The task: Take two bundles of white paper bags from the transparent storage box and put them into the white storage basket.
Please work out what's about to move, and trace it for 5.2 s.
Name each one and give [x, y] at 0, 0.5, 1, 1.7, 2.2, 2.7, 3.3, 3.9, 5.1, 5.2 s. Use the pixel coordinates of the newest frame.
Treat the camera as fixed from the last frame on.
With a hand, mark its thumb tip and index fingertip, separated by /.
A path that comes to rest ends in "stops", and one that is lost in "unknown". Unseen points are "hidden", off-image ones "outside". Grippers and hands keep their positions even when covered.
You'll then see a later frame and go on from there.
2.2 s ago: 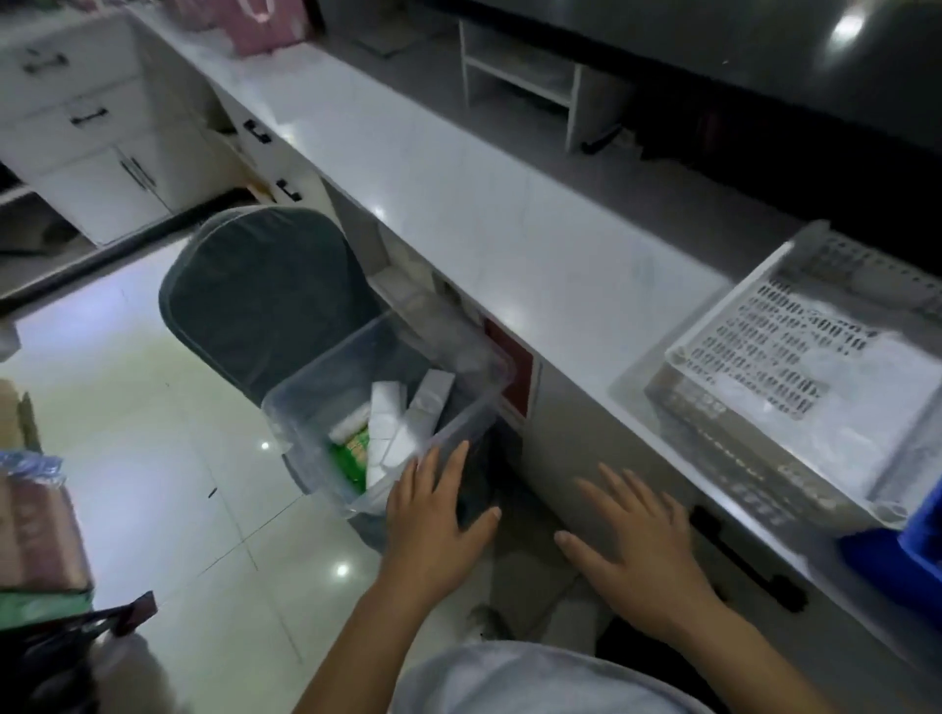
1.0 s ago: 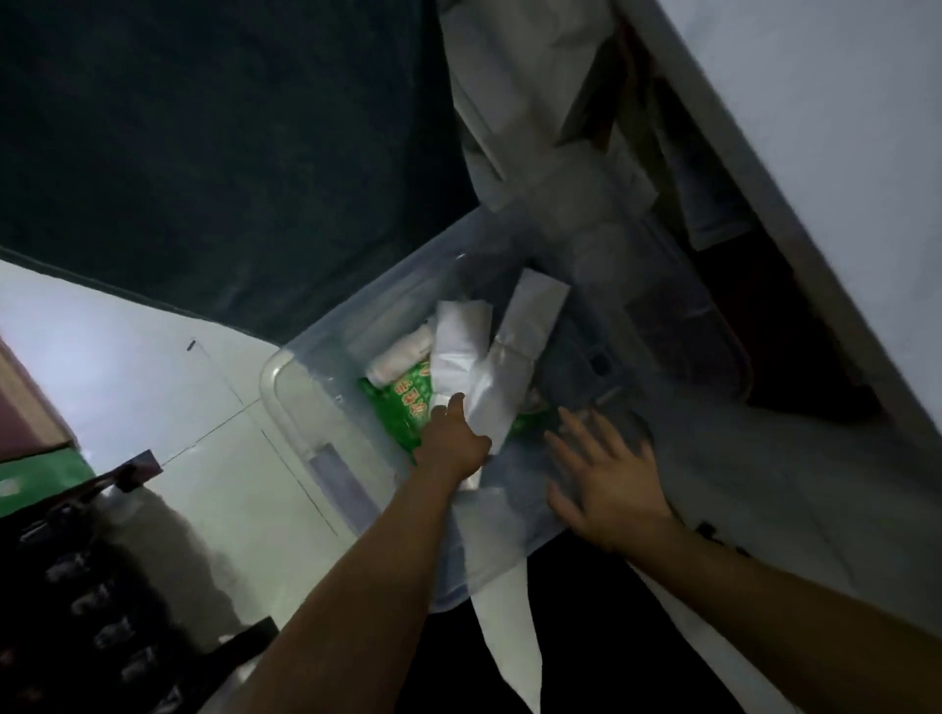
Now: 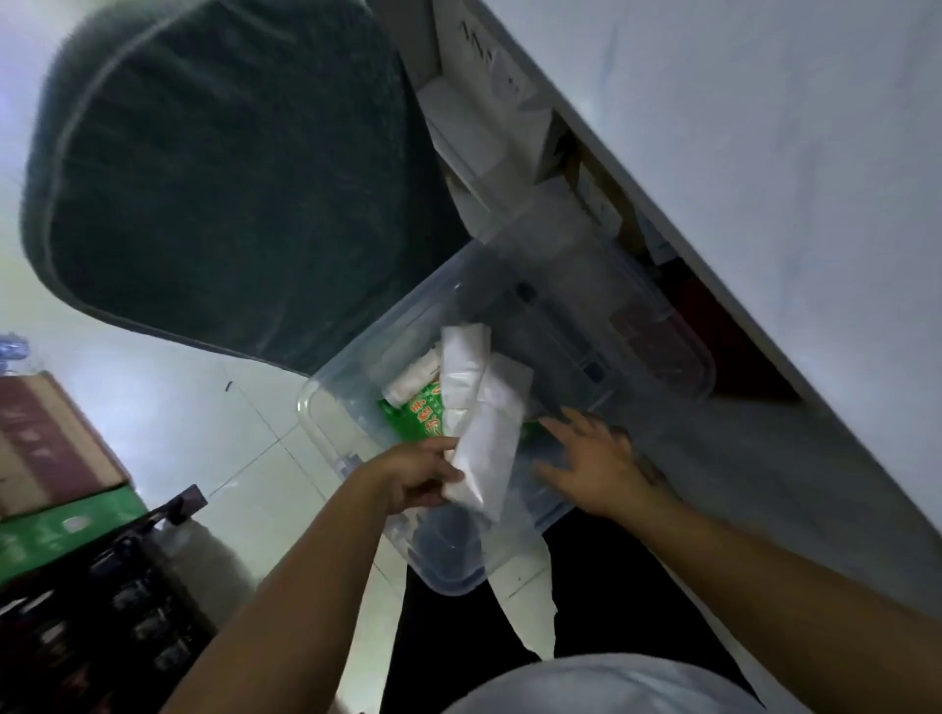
white bag bundle: [490, 434] [485, 417] [575, 427] [615, 472] [615, 436] outside [918, 265] outside stops
white bag bundle: [462, 375] [462, 375] [462, 375] [468, 407] [475, 398] [518, 366] [632, 307] outside outside outside
left hand: [461, 479]/[473, 445] [455, 547]/[452, 482] [428, 471]/[423, 441] [460, 409]/[453, 404] [467, 403]/[461, 384] [497, 378]/[487, 344] [588, 307]/[581, 262] outside outside outside
right hand: [532, 460]/[541, 413] [498, 405]/[479, 379] [585, 445]/[558, 419] [634, 489]/[619, 464] [641, 450]/[617, 425] outside outside outside outside outside

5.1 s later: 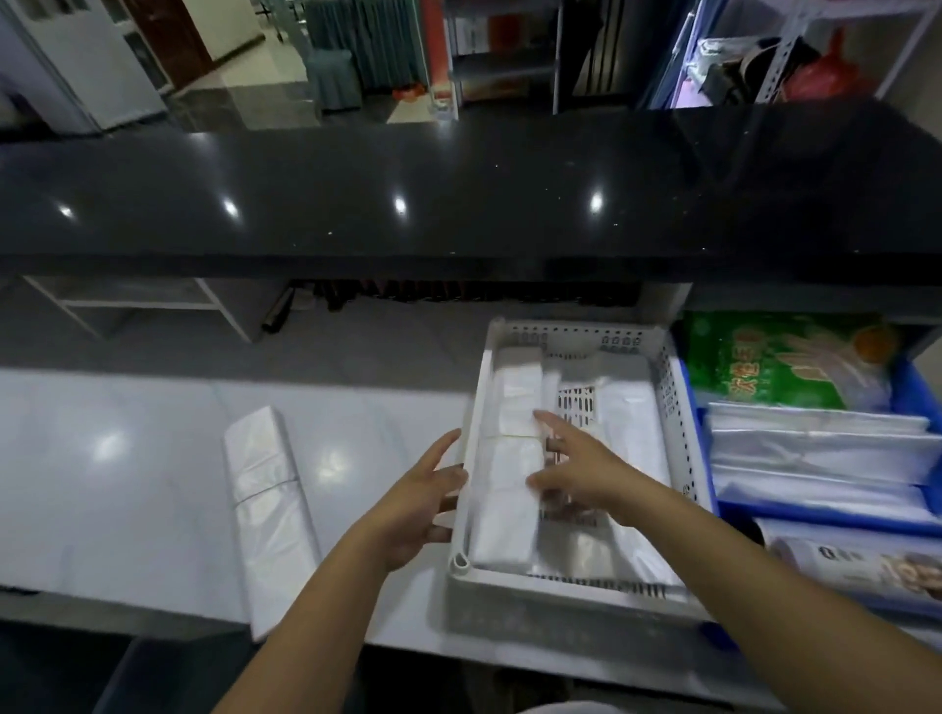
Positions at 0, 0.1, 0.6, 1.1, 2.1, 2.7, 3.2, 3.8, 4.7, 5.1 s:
white bag bundle: [272, 515] [272, 515] [272, 515] [272, 515] [313, 497] [496, 480] [525, 451] [515, 448] stops
left hand: [473, 468]/[474, 436] [469, 473]/[478, 442] [464, 473]/[479, 446] [327, 492]/[295, 435] [292, 489]/[286, 446] [452, 431]/[464, 401] [470, 470]/[476, 430] [466, 474]/[466, 434] [450, 501]/[417, 442] outside
right hand: [532, 478]/[529, 409] [533, 485]/[530, 413] [497, 486]/[516, 429] [375, 470]/[380, 410] [335, 475]/[340, 424] [517, 469]/[524, 421] [534, 456]/[549, 410] [498, 457]/[512, 394] [457, 458]/[467, 412] outside/[277, 671]

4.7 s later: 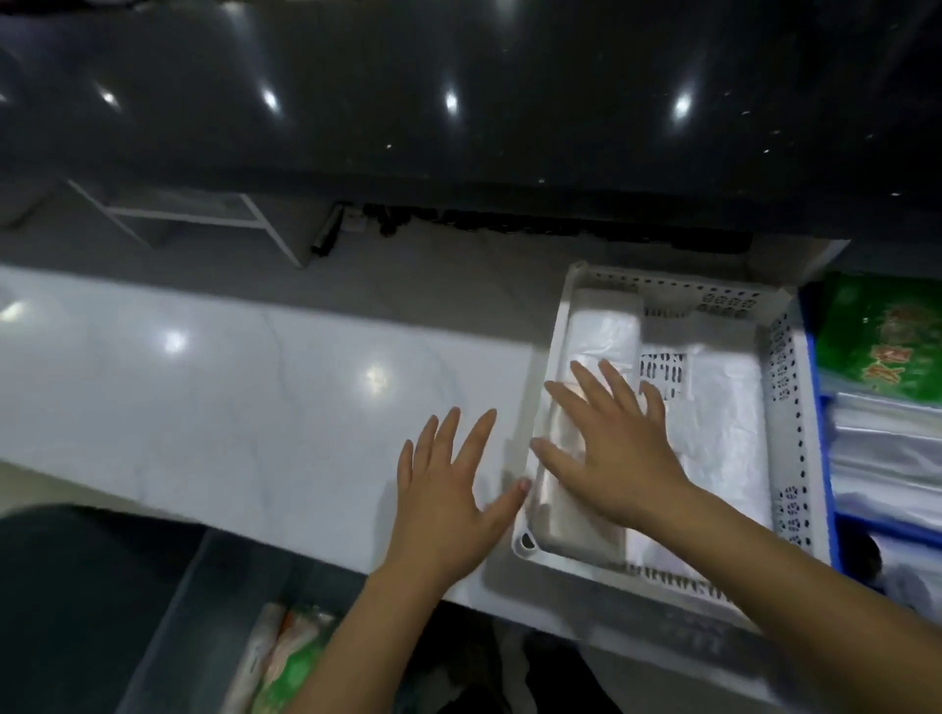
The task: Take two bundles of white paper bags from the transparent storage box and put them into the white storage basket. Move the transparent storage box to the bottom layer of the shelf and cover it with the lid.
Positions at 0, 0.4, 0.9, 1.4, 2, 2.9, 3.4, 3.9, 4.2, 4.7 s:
transparent storage box: [258, 640] [258, 640] [258, 640] [258, 640] outside outside outside outside outside outside
left hand: [520, 480]/[484, 408] outside/[277, 664] outside outside outside outside outside outside outside outside
right hand: [532, 435]/[541, 377] outside/[338, 623] outside outside [210, 664]/[229, 613] [238, 658]/[267, 698] outside outside unknown

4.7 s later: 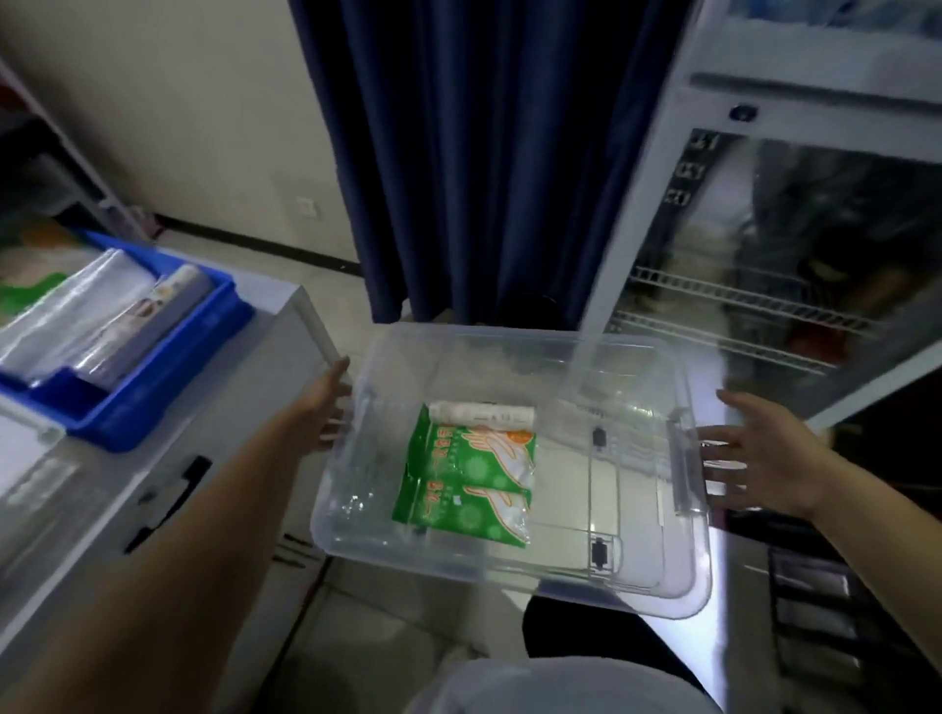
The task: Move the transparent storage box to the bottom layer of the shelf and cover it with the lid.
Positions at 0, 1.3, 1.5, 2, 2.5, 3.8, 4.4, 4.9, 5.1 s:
transparent storage box: [512, 468] [351, 227] [307, 209] [183, 176] [100, 161] outside outside outside outside
left hand: [349, 359]/[364, 395] [251, 150]/[258, 178] [200, 141]/[203, 174] [48, 115]/[57, 152] outside outside outside outside outside
right hand: [709, 399]/[680, 444] [420, 145]/[425, 172] [362, 123]/[367, 147] [225, 76]/[227, 106] [106, 63]/[120, 89] outside outside outside outside

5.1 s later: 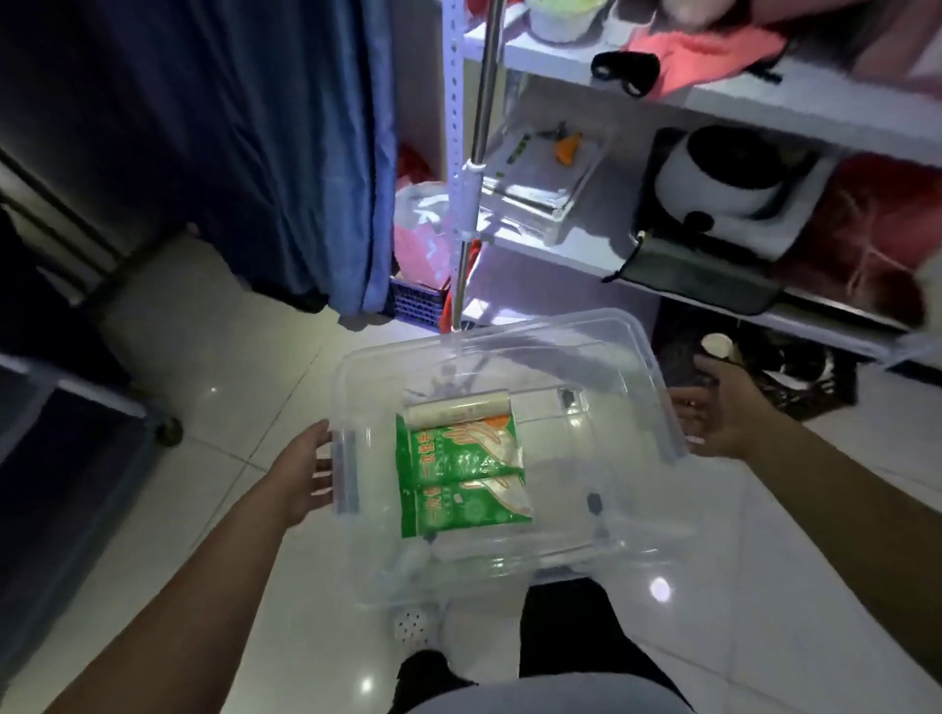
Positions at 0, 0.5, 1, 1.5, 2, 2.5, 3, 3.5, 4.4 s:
transparent storage box: [512, 456] [589, 495] [581, 481] [570, 439] [565, 436] [552, 444] stops
transparent box lid: [537, 294] [537, 294] [537, 294] [537, 294] [537, 294] [562, 299] [540, 319] [560, 364] [557, 438]
left hand: [330, 424]/[349, 440] [443, 401]/[444, 425] [502, 423]/[495, 428] [508, 405]/[507, 395] [506, 392]/[499, 381] [523, 342]/[519, 314] [522, 361]/[533, 354] [535, 377]/[544, 368] [547, 418]/[545, 394]
right hand: [687, 356]/[666, 391] [757, 481]/[732, 509] [687, 497]/[682, 515] [651, 455]/[649, 464] [623, 457]/[641, 447] [608, 474]/[625, 457] [605, 471]/[619, 454] [606, 435]/[642, 422] [611, 448]/[628, 435]

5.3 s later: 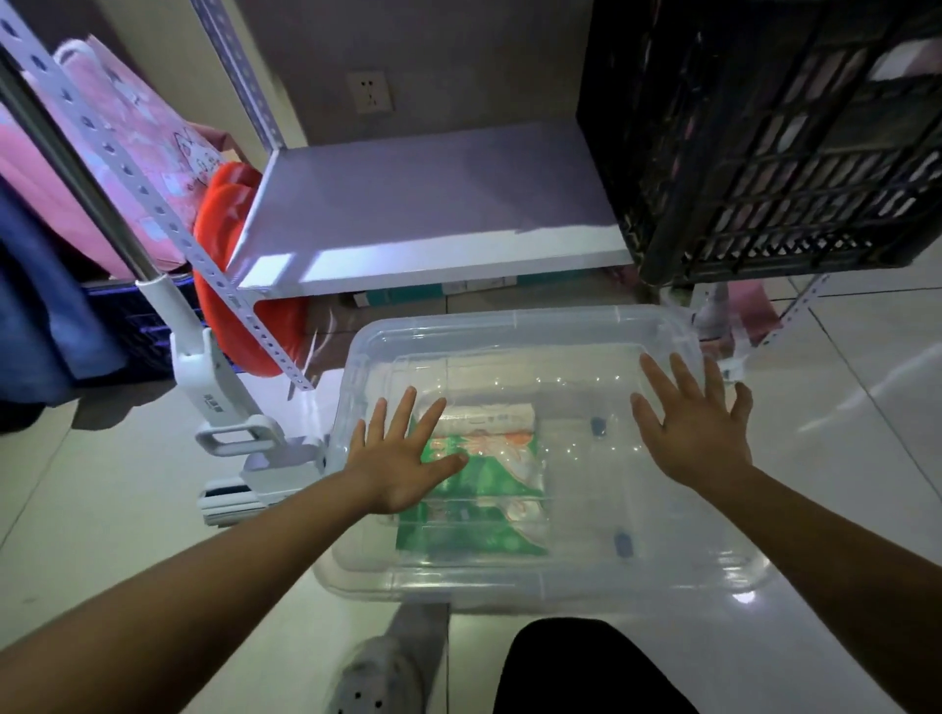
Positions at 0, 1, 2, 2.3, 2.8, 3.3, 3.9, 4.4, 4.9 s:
transparent storage box: [537, 471] [537, 471] [537, 471] [537, 471] [537, 471] [517, 472] [529, 511] [507, 490] [478, 284]
transparent box lid: [537, 449] [540, 440] [507, 456] [508, 454] [518, 455] [522, 445] [532, 413] [500, 383] [472, 178]
left hand: [462, 452]/[442, 395] [361, 438]/[344, 429] [526, 480]/[523, 417] [528, 482]/[522, 417] [519, 483]/[518, 419] [336, 550]/[353, 518] [303, 496]/[332, 482] [202, 474]/[256, 466] [20, 359]/[143, 328]
right hand: [641, 397]/[650, 356] [456, 459]/[469, 407] [737, 374]/[732, 407] [695, 411]/[724, 415] [681, 413]/[714, 423] [750, 527]/[733, 517] [776, 448]/[764, 433] [757, 436]/[743, 427] [862, 229]/[839, 191]

